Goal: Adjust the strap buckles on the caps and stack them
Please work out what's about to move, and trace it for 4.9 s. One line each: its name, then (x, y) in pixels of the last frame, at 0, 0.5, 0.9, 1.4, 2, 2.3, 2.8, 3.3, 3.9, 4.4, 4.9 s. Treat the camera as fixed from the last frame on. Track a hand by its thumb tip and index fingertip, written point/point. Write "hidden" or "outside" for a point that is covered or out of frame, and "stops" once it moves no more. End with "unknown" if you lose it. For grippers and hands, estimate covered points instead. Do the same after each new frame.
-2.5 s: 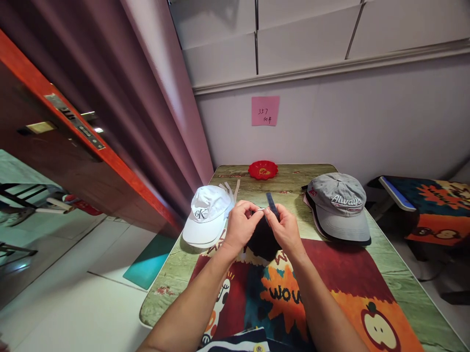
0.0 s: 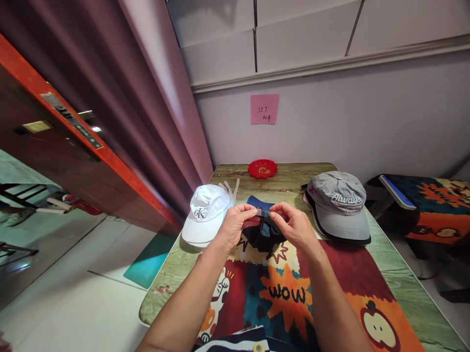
navy baseball cap: (262, 226) (263, 225) (262, 227) (261, 230) (263, 230) (262, 230) (260, 228) (262, 232) (266, 238) (266, 237) (255, 251)
left hand: (261, 211)/(256, 212) (265, 215)/(261, 215) (267, 219)/(261, 217) (263, 224)/(262, 219) (261, 217)/(261, 211) (267, 218)/(264, 219) (256, 210)/(254, 213) (257, 217)/(255, 219) (256, 247)/(257, 236) (250, 246)/(254, 239) (199, 218)/(238, 206)
right hand: (271, 213)/(270, 215) (273, 216)/(272, 222) (267, 217)/(268, 218) (261, 222)/(263, 217) (265, 218)/(263, 218) (265, 217)/(262, 216) (270, 219)/(266, 212) (272, 222)/(273, 222) (286, 242)/(278, 221) (292, 239)/(286, 231) (285, 210)/(280, 210)

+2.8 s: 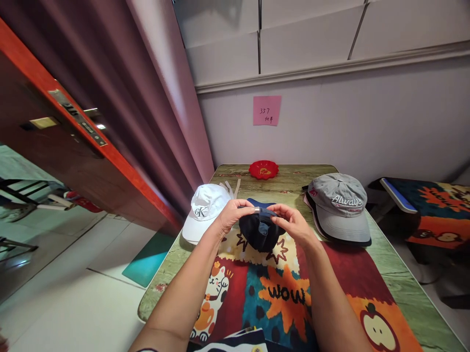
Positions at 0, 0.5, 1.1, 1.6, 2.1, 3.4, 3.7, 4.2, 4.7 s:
navy baseball cap: (261, 227) (263, 234) (266, 241) (266, 241) (255, 257) (236, 221) (256, 218) (355, 165) (348, 177)
left hand: (257, 210)/(255, 213) (258, 216)/(256, 219) (257, 246)/(258, 235) (250, 245)/(255, 238) (201, 215)/(239, 205) (208, 194)/(220, 188) (226, 195)/(249, 197) (262, 251)/(266, 253) (261, 252)/(266, 254)
right hand: (271, 219)/(267, 212) (273, 221)/(273, 222) (286, 242)/(279, 221) (292, 240)/(286, 231) (286, 209)/(281, 209) (278, 231)/(265, 227) (277, 237)/(278, 231) (364, 197)/(366, 192) (377, 193)/(377, 192)

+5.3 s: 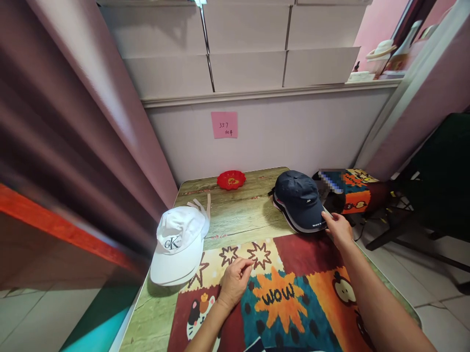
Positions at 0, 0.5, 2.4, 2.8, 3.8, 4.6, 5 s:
white CK logo cap: (177, 245) (177, 245) (177, 238) (216, 238) (238, 255) (247, 239) (246, 252)
left hand: (250, 266)/(255, 266) (250, 268)/(256, 267) (166, 219)/(163, 224) (201, 217)/(195, 220) (193, 232)/(223, 222) (228, 229)/(227, 227) (233, 239)/(233, 235)
right hand: (322, 213)/(329, 213) (294, 211)/(319, 202) (247, 240)/(247, 240) (242, 219)/(222, 225) (262, 216)/(236, 221) (269, 228)/(264, 225) (254, 244)/(259, 238)

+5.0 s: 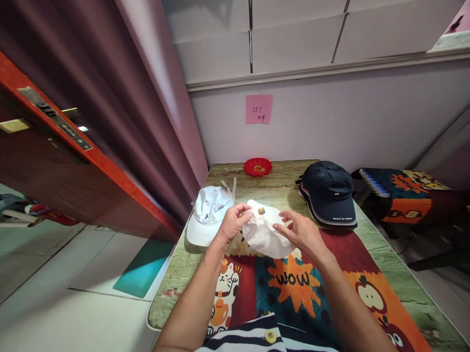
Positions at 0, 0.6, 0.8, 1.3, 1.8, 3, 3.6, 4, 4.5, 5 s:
white CK logo cap: (266, 230) (262, 226) (261, 226) (261, 227) (260, 219) stops
left hand: (255, 215)/(255, 212) (245, 212)/(247, 210) (246, 214)/(250, 211) (257, 212)/(253, 215) (245, 208)/(241, 210) (252, 208)/(247, 211) (253, 210)/(250, 212) (257, 213)/(254, 214) (259, 214)/(256, 216) (259, 213)/(258, 204)
right hand: (275, 225)/(279, 221) (269, 213)/(267, 207) (258, 214)/(258, 215) (256, 212)/(259, 220) (269, 204)/(265, 209) (259, 214)/(259, 218) stops

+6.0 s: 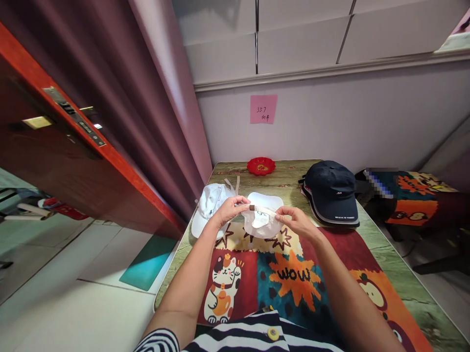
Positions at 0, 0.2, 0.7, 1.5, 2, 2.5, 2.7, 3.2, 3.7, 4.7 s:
white CK logo cap: (262, 216) (263, 215) (264, 219) (272, 211) (265, 229) (265, 225) (267, 221) (266, 218) (263, 200) (335, 184)
left hand: (252, 206)/(250, 207) (253, 209)/(253, 209) (252, 215)/(251, 220) (244, 186)/(249, 189) (237, 200)/(256, 198) (234, 198)/(247, 193) (228, 196)/(250, 191) (226, 196)/(253, 189) (233, 198)/(254, 194) (265, 233)/(266, 234)
right hand: (276, 217)/(279, 222) (274, 215)/(276, 220) (277, 213)/(277, 220) (290, 189)/(285, 195) (288, 195)/(278, 194) (294, 203)/(277, 200) (294, 201)/(277, 197) (294, 199)/(274, 199) (287, 224)/(288, 213) (352, 210)/(365, 212)

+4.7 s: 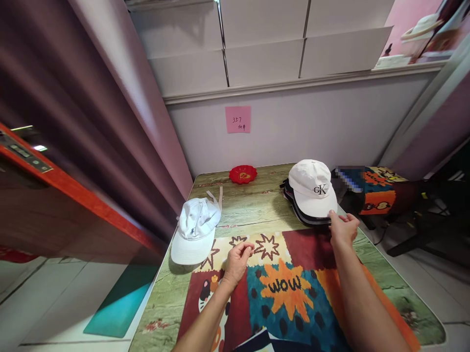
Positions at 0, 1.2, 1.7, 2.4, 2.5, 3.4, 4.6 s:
pale blue-white polo logo cap: (196, 230) (196, 230) (197, 231) (204, 228) (224, 234) (266, 257) (257, 239)
left hand: (252, 248)/(254, 248) (251, 249)/(254, 250) (195, 215)/(192, 216) (193, 202)/(192, 206) (209, 201)/(207, 206) (209, 229)/(239, 214) (243, 232)/(244, 227)
right hand: (330, 210)/(342, 211) (264, 218)/(264, 215) (261, 221)/(261, 223) (248, 222)/(243, 220) (257, 216)/(240, 219) (286, 204)/(262, 203) (262, 223)/(268, 225)

